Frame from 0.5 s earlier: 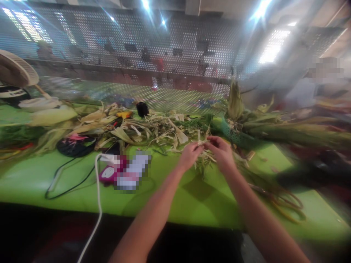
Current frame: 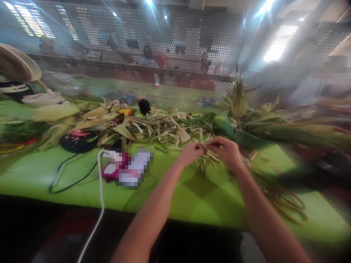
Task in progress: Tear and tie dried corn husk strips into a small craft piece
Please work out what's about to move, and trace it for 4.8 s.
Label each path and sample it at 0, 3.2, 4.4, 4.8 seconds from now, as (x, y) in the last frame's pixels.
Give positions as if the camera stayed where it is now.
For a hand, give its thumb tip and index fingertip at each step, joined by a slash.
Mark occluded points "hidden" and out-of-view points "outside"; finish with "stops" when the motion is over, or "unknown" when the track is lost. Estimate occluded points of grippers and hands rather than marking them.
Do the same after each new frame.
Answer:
knotted corn husk strip craft piece: (203, 148) (200, 155) (207, 142) (202, 141)
right hand: (207, 146)/(207, 145) (208, 153)/(206, 151) (213, 138)/(215, 141) (204, 143)/(207, 146)

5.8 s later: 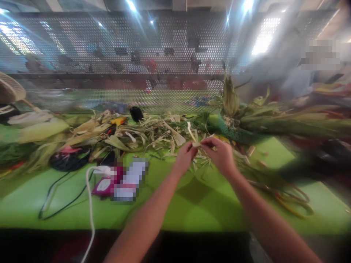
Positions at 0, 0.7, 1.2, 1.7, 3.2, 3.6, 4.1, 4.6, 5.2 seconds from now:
knotted corn husk strip craft piece: (197, 146) (197, 147) (195, 147) (199, 146) (200, 149) (200, 149) (198, 152) stops
right hand: (202, 145)/(201, 145) (202, 146)/(199, 147) (200, 149)/(195, 147) (201, 145)/(204, 147) (200, 145)/(203, 141) (205, 144)/(204, 143) (199, 150)/(201, 152) (199, 153)/(201, 154) (203, 153)/(200, 152)

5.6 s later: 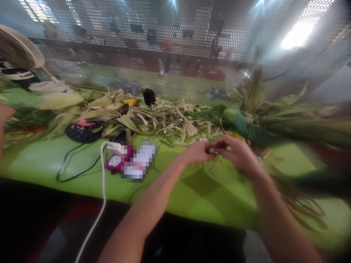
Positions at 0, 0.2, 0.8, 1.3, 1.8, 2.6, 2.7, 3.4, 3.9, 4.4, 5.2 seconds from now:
knotted corn husk strip craft piece: (213, 150) (211, 149) (213, 145) (211, 142) (204, 137) (209, 139) (210, 140) (216, 144) (211, 146) (221, 149) (213, 143)
left hand: (214, 156)/(213, 157) (213, 155)/(211, 156) (215, 151)/(210, 153) (213, 143)/(211, 145) (207, 131)/(207, 133) (210, 133)/(209, 139) (210, 132)/(207, 140) (221, 144)/(218, 147) (214, 153)/(210, 155) (229, 157)/(224, 161) (211, 134)/(215, 137)
right hand: (216, 149)/(214, 147) (215, 149)/(212, 149) (218, 143)/(217, 142) (216, 143)/(215, 141) (203, 143)/(203, 142) (213, 139)/(213, 143) (214, 140)/(215, 144) (220, 137)/(221, 140) (210, 144)/(209, 144) (219, 136)/(221, 138) (226, 131)/(223, 138)

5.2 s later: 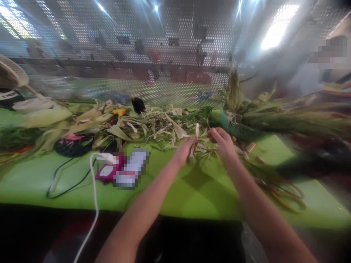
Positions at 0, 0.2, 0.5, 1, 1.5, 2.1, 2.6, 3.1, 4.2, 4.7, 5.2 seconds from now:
left hand: (196, 136)/(201, 138) (193, 133)/(198, 134) (194, 134)/(200, 135) (191, 133)/(194, 139) (197, 135)/(195, 144) (202, 142)/(203, 146) (203, 142)/(202, 142) (203, 140)/(201, 145) (197, 137)/(195, 138) (201, 142)/(198, 142) (203, 146)/(198, 144)
right hand: (208, 131)/(208, 138) (194, 142)/(198, 146) (192, 145)/(195, 147) (196, 145)/(198, 147) (202, 136)/(204, 143) (204, 135)/(205, 139) (210, 130)/(208, 135) (209, 133)/(213, 135) (199, 138)/(200, 140) (201, 136)/(204, 142) (201, 137)/(204, 143)

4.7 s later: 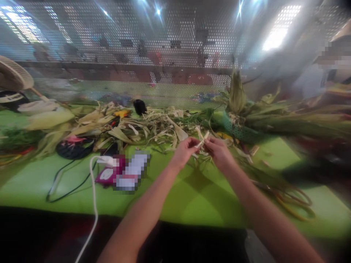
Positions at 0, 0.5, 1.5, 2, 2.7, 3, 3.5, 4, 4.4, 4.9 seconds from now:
left hand: (203, 145)/(200, 144) (205, 149)/(200, 147) (199, 142)/(197, 142) (201, 142)/(199, 143) (206, 148)/(206, 150) (202, 143)/(200, 144) (199, 141)/(197, 142) (198, 138)/(195, 144) (197, 148)/(197, 146) (198, 142)/(198, 144)
right hand: (203, 139)/(206, 145) (203, 140)/(206, 145) (201, 143)/(203, 142) (203, 141)/(206, 142) (203, 140)/(205, 142) (206, 138)/(207, 142) (204, 138)/(206, 143) (195, 147)/(198, 149) (198, 147)/(195, 142) (203, 143)/(202, 143)

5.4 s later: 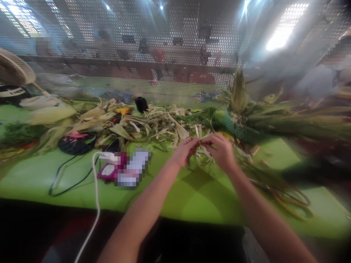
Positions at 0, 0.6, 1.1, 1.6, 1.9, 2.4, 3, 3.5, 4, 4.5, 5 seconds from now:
left hand: (200, 138)/(197, 143) (202, 141)/(201, 142) (202, 140)/(200, 143) (204, 141)/(203, 142) (201, 139)/(199, 143) (197, 139)/(197, 142) (202, 147)/(204, 147) (203, 144)/(203, 145) (203, 144)/(201, 146) (200, 151)/(201, 150) (199, 153)/(200, 152)
right hand: (203, 143)/(201, 143) (203, 141)/(206, 144) (203, 141)/(204, 143) (205, 142)/(206, 145) (202, 142)/(203, 144) (203, 141)/(202, 139) (203, 142)/(206, 142) (205, 138)/(208, 136) (203, 143)/(204, 143) (205, 147)/(205, 149) (206, 147)/(204, 150)

